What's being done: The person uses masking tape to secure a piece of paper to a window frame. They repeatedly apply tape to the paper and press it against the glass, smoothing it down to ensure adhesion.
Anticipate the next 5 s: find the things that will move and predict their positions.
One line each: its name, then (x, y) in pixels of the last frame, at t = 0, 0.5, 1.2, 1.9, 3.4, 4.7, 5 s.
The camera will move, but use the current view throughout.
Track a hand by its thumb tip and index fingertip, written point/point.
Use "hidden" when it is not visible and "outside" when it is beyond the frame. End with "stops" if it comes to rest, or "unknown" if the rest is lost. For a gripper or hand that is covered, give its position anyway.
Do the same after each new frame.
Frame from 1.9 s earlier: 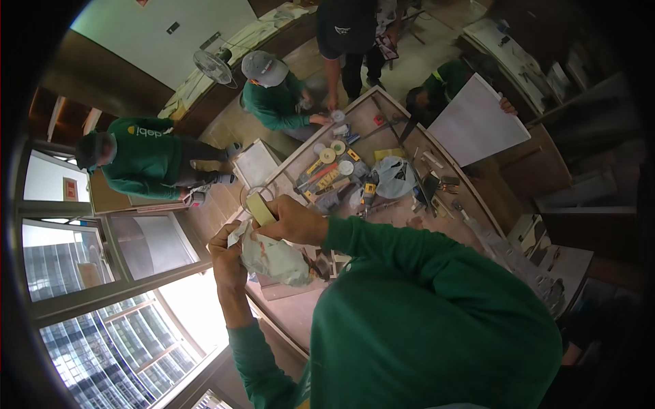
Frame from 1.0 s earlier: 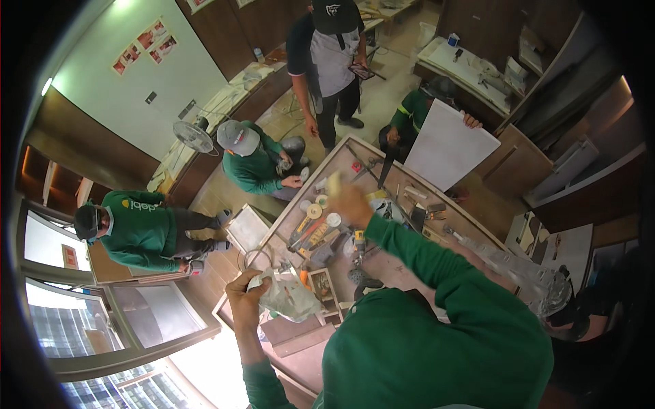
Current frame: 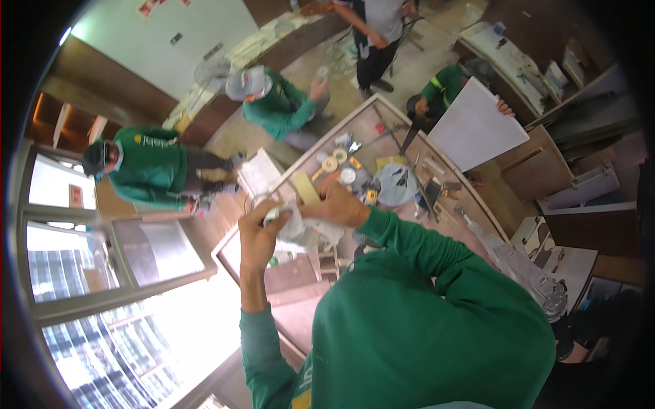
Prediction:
printed paper sheet: (299, 227) (289, 246) (299, 258) (288, 263) (280, 271) (295, 286) (294, 286)
roll of masking tape: (305, 189) (293, 183) (297, 186) (290, 199) (273, 193) (270, 196) (264, 202)
left hand: (285, 215)/(285, 207) (273, 206)/(271, 199) (275, 203)/(275, 198) (273, 224)/(272, 218) (254, 226)/(252, 210) (253, 220)/(252, 217) (243, 226)/(242, 221)
right hand: (296, 212)/(296, 211) (283, 207)/(283, 207) (286, 203)/(288, 201) (283, 221)/(285, 218) (262, 217)/(263, 215) (261, 218)/(261, 214) (252, 224)/(255, 216)

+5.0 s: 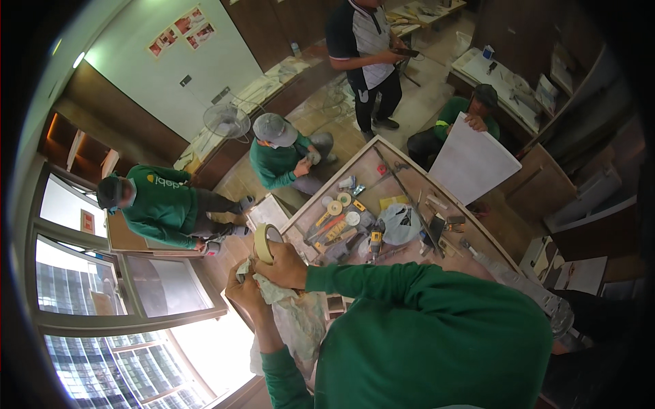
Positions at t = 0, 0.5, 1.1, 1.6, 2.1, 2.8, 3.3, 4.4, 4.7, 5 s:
printed paper sheet: (295, 319) (290, 320) (287, 290) (295, 286) (284, 305) (287, 317) (288, 316) (297, 308) (292, 319) (291, 345)
roll of masking tape: (267, 243) (269, 245) (380, 189) (309, 241) (278, 257) (268, 258) (265, 266) (273, 264) (260, 291) (248, 326)
left hand: (249, 264)/(248, 259) (254, 267)/(254, 261) (262, 260)/(263, 256) (285, 264)/(286, 257) (264, 283)/(264, 279) (256, 281)/(255, 274) (258, 288)/(258, 283) (270, 291)/(267, 284) (266, 313)/(264, 309) (257, 343)/(256, 339)
right hand: (256, 263)/(259, 255) (259, 262)/(262, 256) (365, 195)/(373, 196) (296, 267)/(295, 260) (271, 282)/(278, 276) (258, 279)/(263, 270) (262, 286)/(265, 279) (273, 281)/(272, 278) (266, 306)/(266, 305) (256, 338)/(255, 335)

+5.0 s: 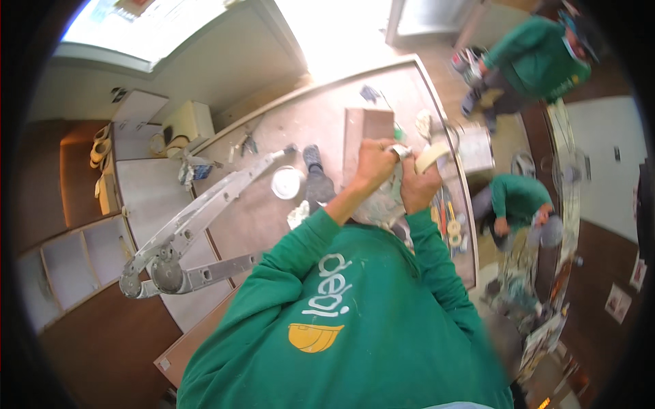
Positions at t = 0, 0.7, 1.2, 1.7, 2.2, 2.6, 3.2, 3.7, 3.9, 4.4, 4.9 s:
printed paper sheet: (385, 200) (242, 76) (209, 51) (211, 15) outside outside outside outside outside outside outside
roll of masking tape: (431, 156) (280, 25) (230, 7) outside outside outside outside outside outside outside outside
left hand: (403, 152)/(407, 150) (259, 36)/(264, 37) (214, 25)/(219, 21) outside outside outside outside outside outside outside outside
right hand: (411, 157)/(414, 154) (263, 34)/(267, 37) (216, 19)/(222, 19) outside outside outside outside outside outside outside outside

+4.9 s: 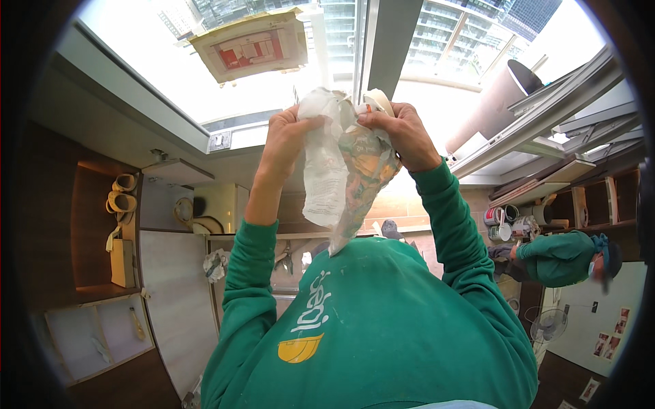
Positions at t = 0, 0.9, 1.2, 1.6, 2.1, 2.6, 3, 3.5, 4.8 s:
printed paper sheet: (345, 166) (342, 151) (345, 148) (352, 180) (363, 173) (362, 174) (370, 172) (375, 179) (396, 133)
roll of masking tape: (380, 103) (400, 134) (404, 144) (394, 124) (410, 118) (416, 119) (418, 121) (414, 133) (459, 162)
left hand: (325, 121)/(327, 105) (335, 147)/(336, 131) (336, 141)/(337, 130) (344, 143)/(347, 136) (356, 129)/(362, 121) (363, 132)/(372, 117) (369, 128)/(377, 115) (374, 139)/(383, 128) (399, 190)/(407, 162)
right hand: (362, 118)/(356, 118) (358, 159)/(362, 139) (365, 161)/(369, 142) (369, 148)/(368, 137) (392, 129)/(383, 121) (389, 145)/(387, 123) (398, 141)/(394, 122) (398, 156)/(387, 139) (419, 173)/(417, 159)

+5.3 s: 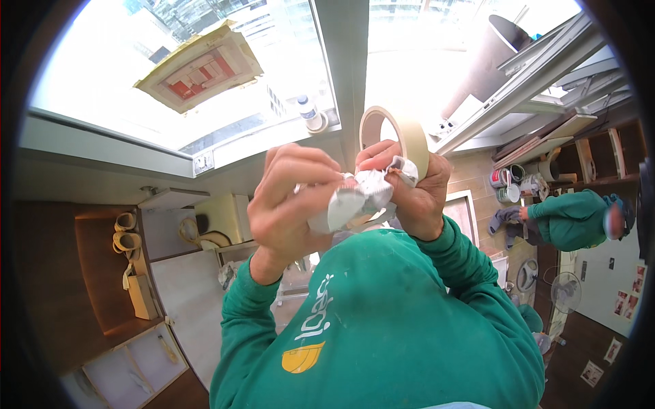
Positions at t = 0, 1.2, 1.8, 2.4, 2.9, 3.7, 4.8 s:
printed paper sheet: (358, 197) (342, 195) (356, 197) (361, 201) (351, 190) (347, 175) (334, 213)
roll of masking tape: (394, 143) (382, 126) (399, 133) (397, 135) (397, 125) (397, 116) (394, 119)
left hand: (359, 198)/(348, 179) (337, 154)/(328, 146) (359, 166)/(359, 141) (350, 165)/(352, 151) (329, 143)/(337, 134) (347, 140)/(350, 138) (324, 136)/(331, 138)
right hand: (374, 179)/(369, 163) (356, 148)/(353, 137) (370, 154)/(369, 146) (367, 157)/(366, 150) (366, 146)/(365, 139) (373, 141)/(372, 137) (374, 129)/(367, 128)

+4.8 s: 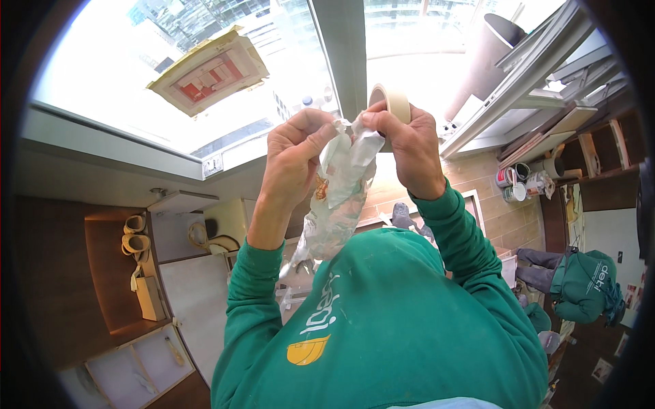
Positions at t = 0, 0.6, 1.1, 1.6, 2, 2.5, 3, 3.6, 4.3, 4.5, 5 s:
printed paper sheet: (338, 194) (341, 151) (391, 120) (401, 99) (377, 109) (345, 128) (408, 114) (435, 72) (486, 43) (521, 33) (536, 14)
roll of masking tape: (390, 105) (374, 90) (395, 63) (417, 54) (414, 59) (395, 70) (454, 57) (479, 66) (535, 67) (573, 59) (588, 47)
left hand: (327, 123)/(333, 125) (334, 126)/(333, 110) (360, 76)/(360, 74) (389, 86)/(385, 81) (371, 75)/(374, 69) (351, 82)/(351, 79) (393, 52)/(393, 51) (421, 27)/(414, 22) (458, 20)/(452, 21) outside outside
right hand: (371, 115)/(366, 115) (362, 85)/(347, 87) (391, 84)/(385, 87) (411, 77)/(404, 75) (392, 78)/(391, 75) (372, 84)/(374, 85) (434, 69)/(434, 67) (468, 75)/(456, 51) (529, 62)/(520, 63) (570, 50)/(559, 43) (576, 34)/(570, 28)

